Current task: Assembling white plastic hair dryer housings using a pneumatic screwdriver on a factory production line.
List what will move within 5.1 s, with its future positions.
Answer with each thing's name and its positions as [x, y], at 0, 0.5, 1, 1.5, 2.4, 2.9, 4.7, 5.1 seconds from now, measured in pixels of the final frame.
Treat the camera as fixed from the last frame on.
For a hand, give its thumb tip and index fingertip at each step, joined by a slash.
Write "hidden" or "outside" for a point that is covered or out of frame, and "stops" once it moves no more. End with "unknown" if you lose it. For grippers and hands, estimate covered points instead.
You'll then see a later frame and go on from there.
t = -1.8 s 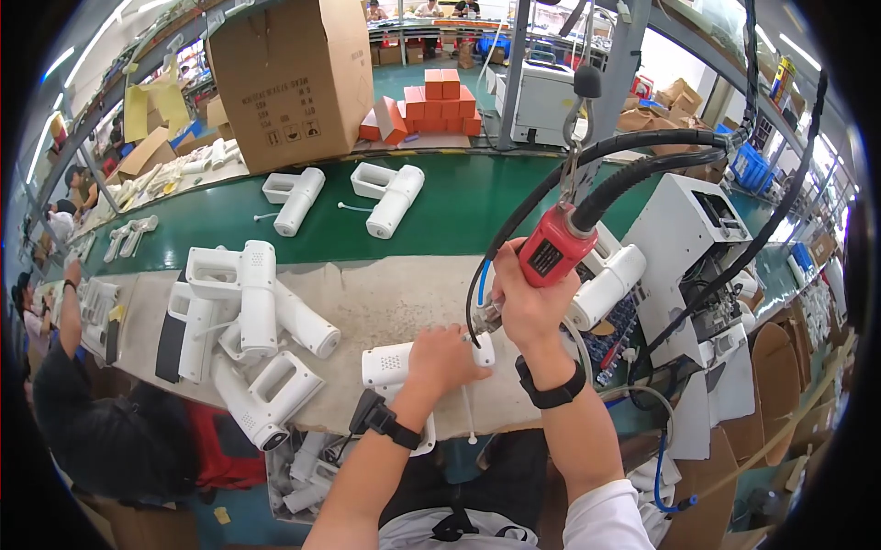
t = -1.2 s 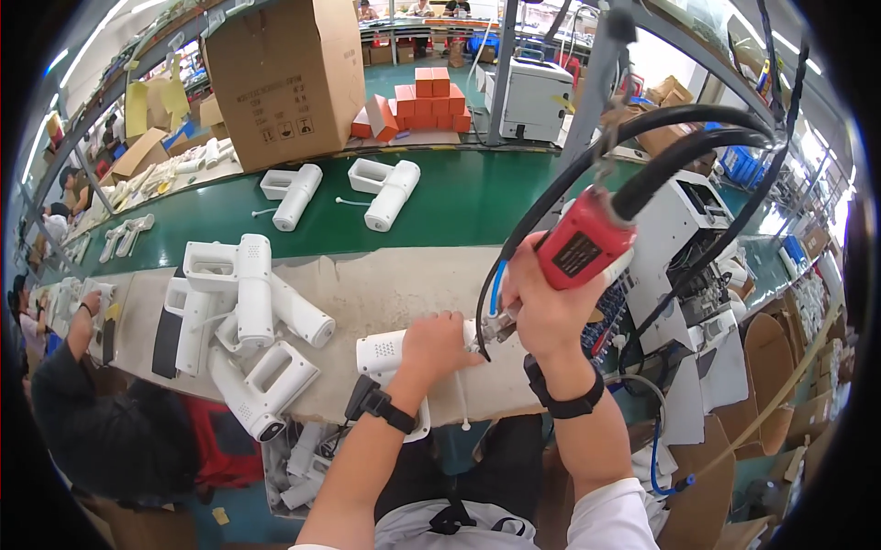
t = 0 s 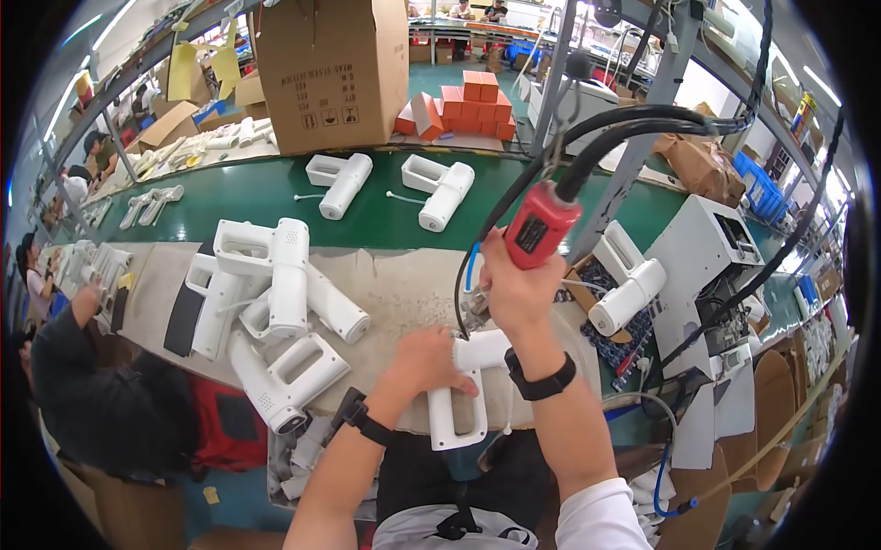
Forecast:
red pneumatic screwdriver: [533, 242] [589, 259] [528, 283] [502, 233] [500, 262] [499, 267] [545, 312] [484, 321]
white hair dryer housing: [456, 371] [468, 357] [471, 356] [482, 356] [480, 352] [479, 354] [467, 321] [460, 318]
left hand: [470, 390]/[443, 343] [483, 375]/[451, 333] [478, 364]/[460, 324] [468, 373]/[429, 329] [470, 376]/[428, 322] [473, 375]/[433, 324] [458, 346]/[431, 304] [444, 339]/[430, 305]
right hand: [490, 229]/[491, 242] [531, 237]/[535, 243] [493, 274]/[495, 279] [457, 224]/[459, 231] [449, 254]/[455, 259] [451, 260]/[457, 265] [488, 299]/[493, 300] [447, 311]/[451, 314]

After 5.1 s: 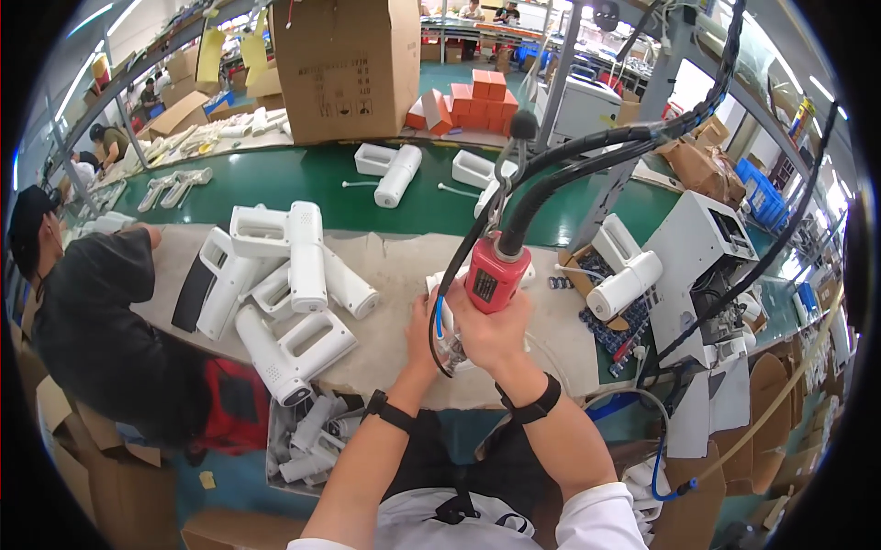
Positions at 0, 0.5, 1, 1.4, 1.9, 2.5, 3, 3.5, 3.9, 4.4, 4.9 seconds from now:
red pneumatic screwdriver: [490, 286] [581, 252] [581, 252] [581, 252] [581, 252] [667, 268] [679, 292] [696, 300] [692, 293] [655, 262] [627, 270]
white hair dryer housing: [465, 302] [417, 378] [554, 497] [639, 535] hidden hidden hidden hidden hidden hidden hidden
white hair dryer housing: [485, 179] [485, 179] [485, 179] [485, 179] [485, 179] [485, 179] [522, 188] [472, 326] [476, 343] stops
left hand: [449, 322]/[437, 289] [394, 423]/[363, 369] [447, 435]/[447, 380] [444, 382]/[436, 357] [428, 349]/[419, 324] [505, 218]/[481, 202] [527, 220]/[507, 198] [487, 412]/[466, 368] [513, 392]/[512, 344] [526, 379]/[519, 335] [523, 369]/[516, 333]
right hand: [457, 278]/[460, 282] [558, 376]/[589, 347] [615, 517]/[601, 499] outside [556, 439]/[587, 391] [618, 292]/[649, 261] [644, 311]/[659, 304] [640, 302]/[661, 281] [636, 274]/[637, 271] [601, 256]/[600, 260] [579, 259]/[583, 259]

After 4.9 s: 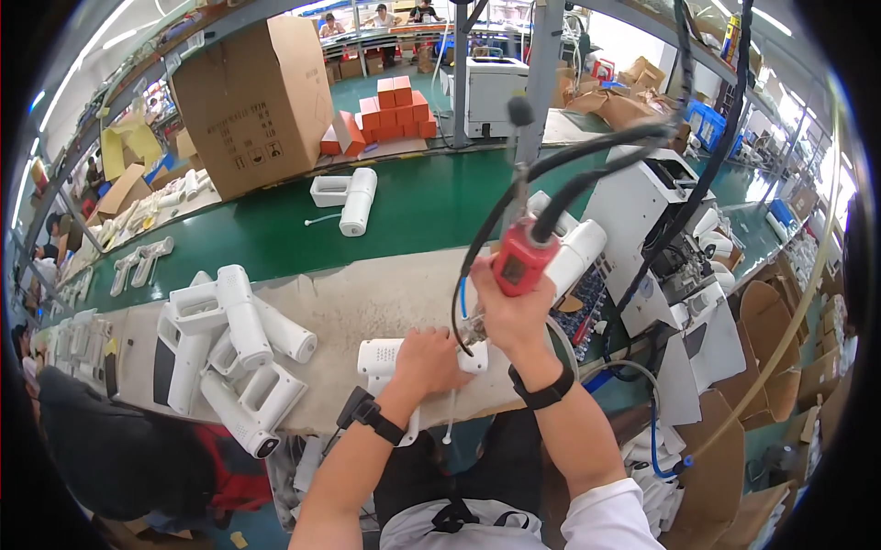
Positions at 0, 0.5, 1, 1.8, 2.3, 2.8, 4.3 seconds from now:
red pneumatic screwdriver: [515, 271] [516, 279] [487, 242] [439, 236] [422, 273] [374, 232] [376, 261]
white hair dryer housing: [413, 366] [414, 362] [420, 368] [422, 363] [423, 360] stops
left hand: [473, 376]/[458, 341] [471, 372]/[449, 332] [431, 386]/[402, 347] [438, 370]/[408, 327] [439, 365]/[409, 327] [425, 370]/[383, 333] [430, 369]/[382, 328]
right hand: [477, 262]/[484, 259] [478, 267]/[483, 271] [434, 232]/[443, 240] [401, 234]/[408, 241] [400, 268]/[410, 279] [352, 230]/[359, 241] [350, 262]/[359, 260]

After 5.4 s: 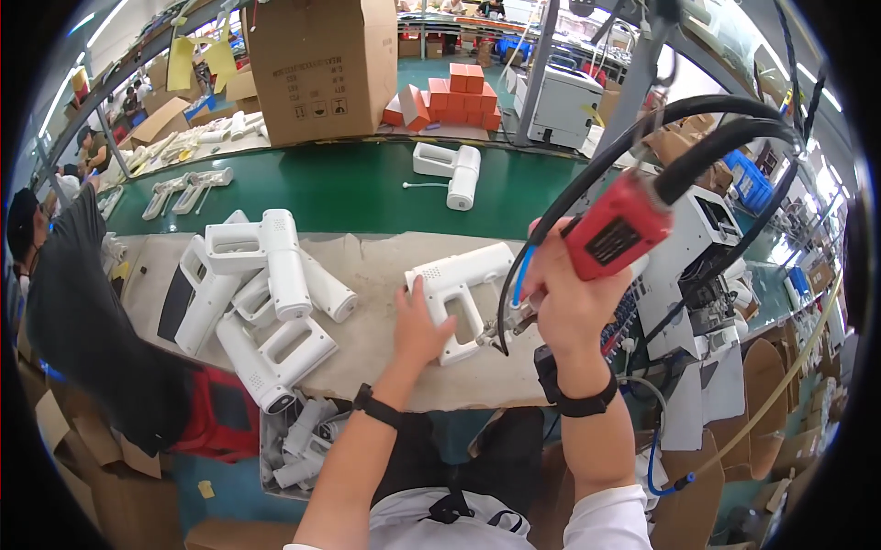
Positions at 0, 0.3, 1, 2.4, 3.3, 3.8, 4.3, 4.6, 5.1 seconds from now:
red pneumatic screwdriver: [603, 245] [571, 254] [584, 251] [519, 289] [618, 350] [589, 300] [579, 315] [587, 308] [601, 324]
white hair dryer housing: [457, 285] [457, 285] [457, 284] [452, 306] [452, 304] [456, 311] [465, 311] [451, 313] [455, 307]
left hand: [452, 322]/[418, 279] [450, 321]/[417, 280] [452, 321]/[420, 283] [448, 359]/[425, 315] [479, 389]/[478, 378] [448, 334]/[423, 329] [453, 334]/[430, 334] [460, 346]/[438, 329] [487, 378]/[487, 367]
right hand: [537, 234]/[540, 233] [525, 243]/[527, 246] [537, 238]/[542, 239] [569, 340]/[520, 307] [673, 370]/[583, 321] [630, 301]/[562, 272] [596, 310]/[558, 298] [630, 297]/[569, 289] [662, 312]/[577, 297]

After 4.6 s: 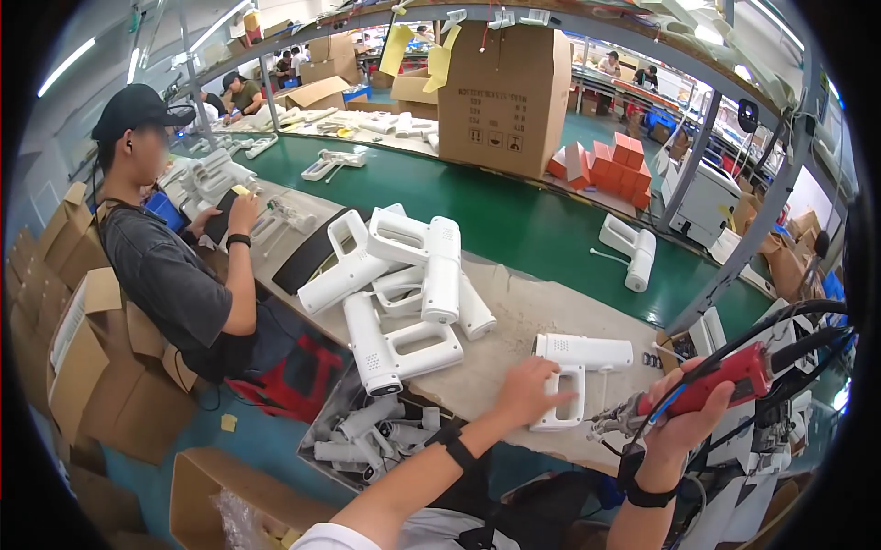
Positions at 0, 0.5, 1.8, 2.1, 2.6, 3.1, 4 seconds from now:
red pneumatic screwdriver: [695, 388] [707, 399] [675, 380] [667, 379] [652, 366] [653, 346] [659, 282]
white hair dryer housing: [574, 363] [579, 360] [574, 362] [574, 361] [561, 361] [551, 358] outside
left hand: [569, 395]/[555, 374] [580, 431]/[583, 421] [557, 383]/[539, 378] [556, 382]/[537, 377] [555, 382]/[538, 377] [547, 378]/[537, 371] [543, 506]/[556, 493]
right hand: [732, 382]/[690, 367] [754, 395]/[700, 371] [675, 370]/[663, 354] [675, 374]/[659, 357] [648, 361]/[631, 347] [646, 341]/[630, 335] outside

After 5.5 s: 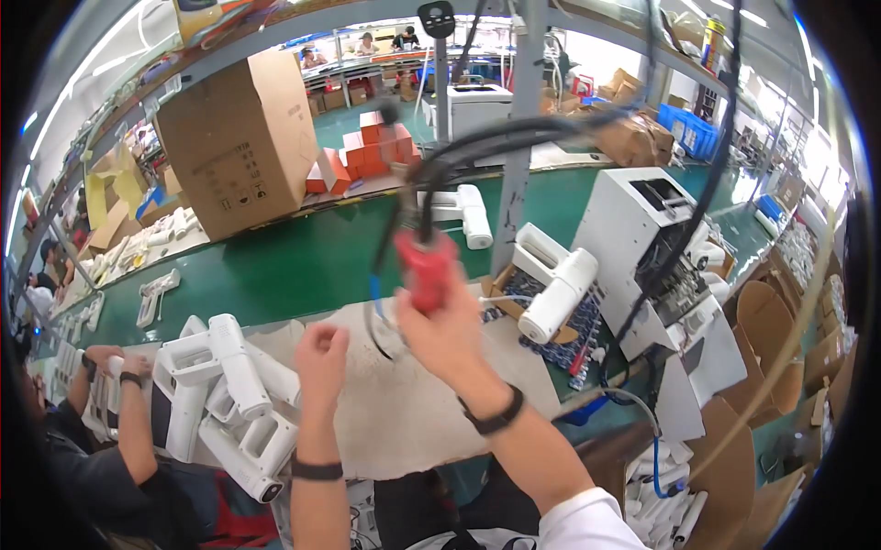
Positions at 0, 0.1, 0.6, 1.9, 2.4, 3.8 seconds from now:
red pneumatic screwdriver: [427, 282] [527, 325] hidden [614, 351] [510, 310] [511, 325]
white hair dryer housing: [465, 213] [465, 213] [468, 212] [404, 416] [405, 413] [402, 425]
left hand: [342, 332]/[338, 333] [384, 274]/[375, 271] [443, 227]/[443, 215] [461, 416]/[446, 387] [469, 415]/[452, 378] [418, 439]/[397, 390]
right hand: [387, 289]/[412, 254] [482, 341]/[507, 305] [613, 370]/[610, 327] [553, 334]/[564, 322] [469, 302]/[474, 303] [451, 306]/[456, 313]

